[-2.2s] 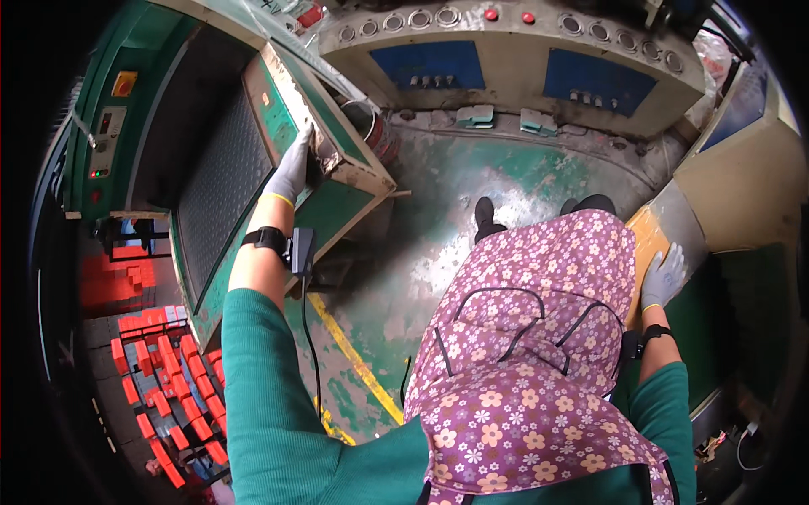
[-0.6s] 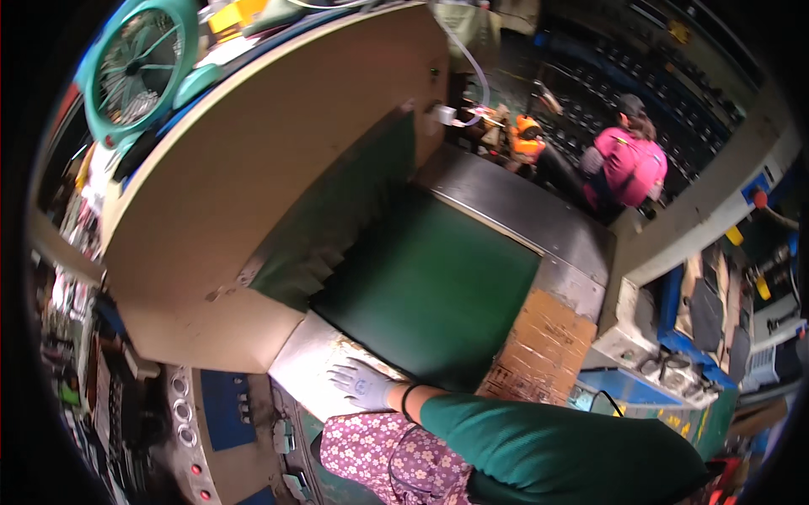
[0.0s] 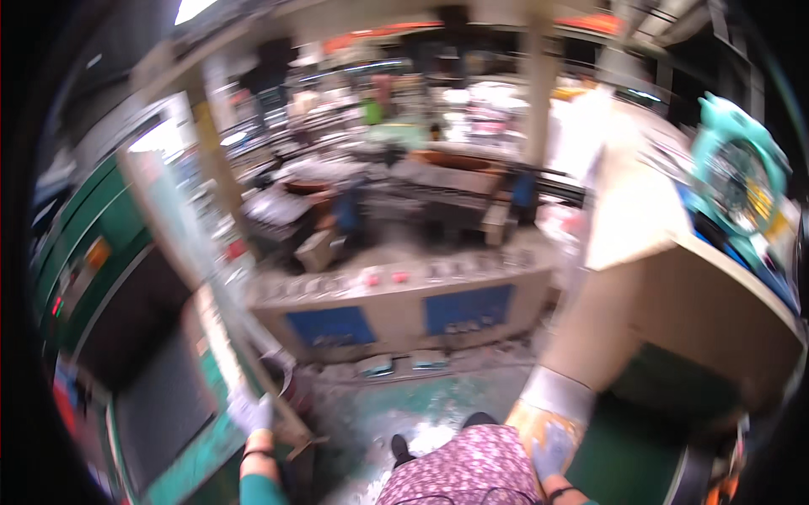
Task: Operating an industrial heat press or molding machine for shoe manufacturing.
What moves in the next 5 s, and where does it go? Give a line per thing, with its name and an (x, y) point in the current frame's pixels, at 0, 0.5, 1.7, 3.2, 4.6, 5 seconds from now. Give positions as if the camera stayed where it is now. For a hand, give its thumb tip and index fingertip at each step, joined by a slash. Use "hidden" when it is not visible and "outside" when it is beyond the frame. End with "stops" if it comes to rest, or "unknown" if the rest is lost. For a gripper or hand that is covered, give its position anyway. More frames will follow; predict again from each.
left hand: (260, 399)/(239, 384) (270, 387)/(253, 379) (262, 394)/(252, 385) (253, 402)/(243, 392) stops
right hand: (532, 442)/(546, 426) (541, 414)/(554, 404) (561, 420)/(578, 412) stops

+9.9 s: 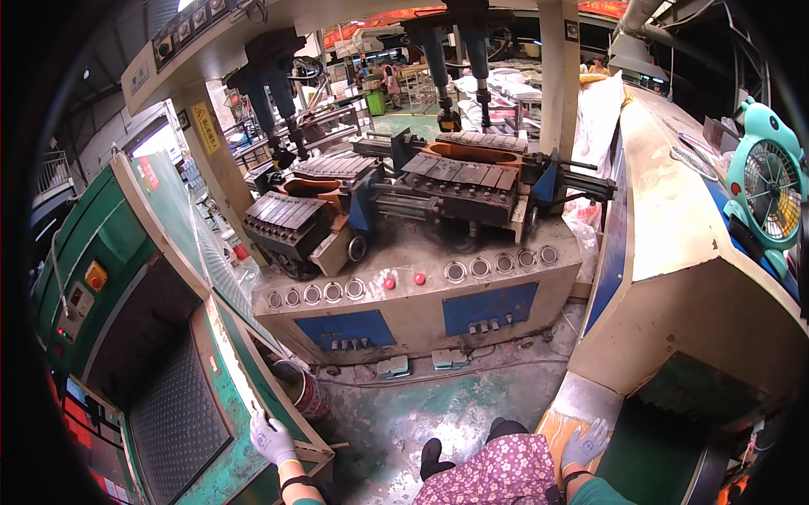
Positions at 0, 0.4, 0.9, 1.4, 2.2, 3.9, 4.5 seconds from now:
right hand: (582, 430)/(601, 420) (583, 429)/(601, 419) (584, 422)/(603, 413) (587, 425)/(601, 414) (579, 405)/(599, 401) (578, 412)/(599, 407) (579, 412)/(600, 407)

